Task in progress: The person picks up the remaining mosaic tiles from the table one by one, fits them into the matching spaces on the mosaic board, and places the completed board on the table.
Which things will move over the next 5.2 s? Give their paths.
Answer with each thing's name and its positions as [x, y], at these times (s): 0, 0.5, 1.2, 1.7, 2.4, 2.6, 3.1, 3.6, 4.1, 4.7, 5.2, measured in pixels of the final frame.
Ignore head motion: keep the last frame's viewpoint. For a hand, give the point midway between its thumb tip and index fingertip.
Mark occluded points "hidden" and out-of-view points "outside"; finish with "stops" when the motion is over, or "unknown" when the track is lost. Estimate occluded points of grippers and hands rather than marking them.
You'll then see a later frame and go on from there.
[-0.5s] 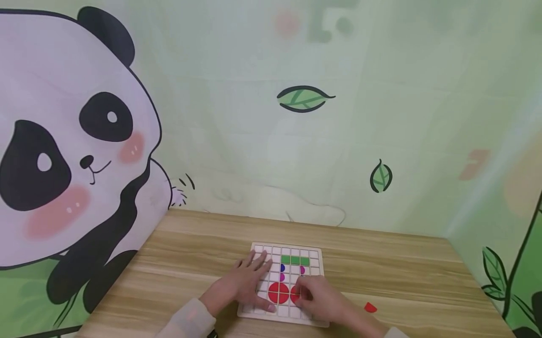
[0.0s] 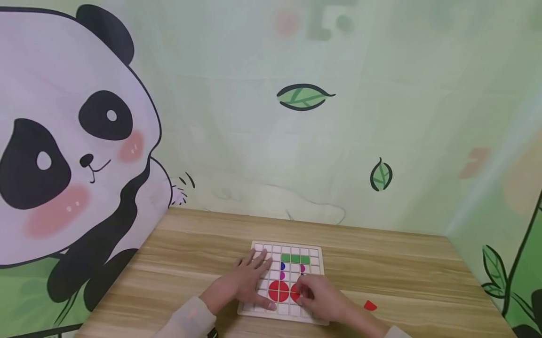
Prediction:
red quarter-circle tile: [370, 306] [370, 306] [370, 306] [370, 306] [368, 303] [368, 302] [366, 299] [365, 301] hidden hidden [338, 290]
right hand: [290, 288] [290, 288] [300, 283] [344, 284] [355, 292] [355, 292] [354, 290] [354, 291] [353, 291] [356, 290] [326, 285]

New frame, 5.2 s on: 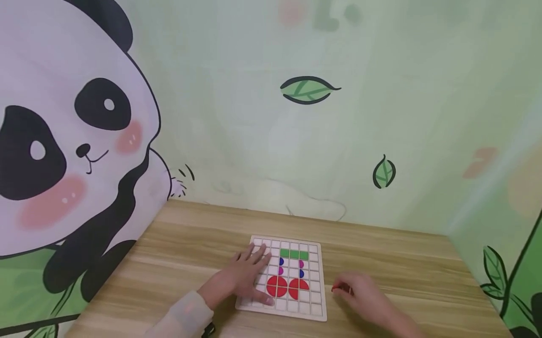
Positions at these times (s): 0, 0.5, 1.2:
red quarter-circle tile: [336, 287] [306, 289] [303, 292]
right hand: [324, 282] [299, 282] [297, 284]

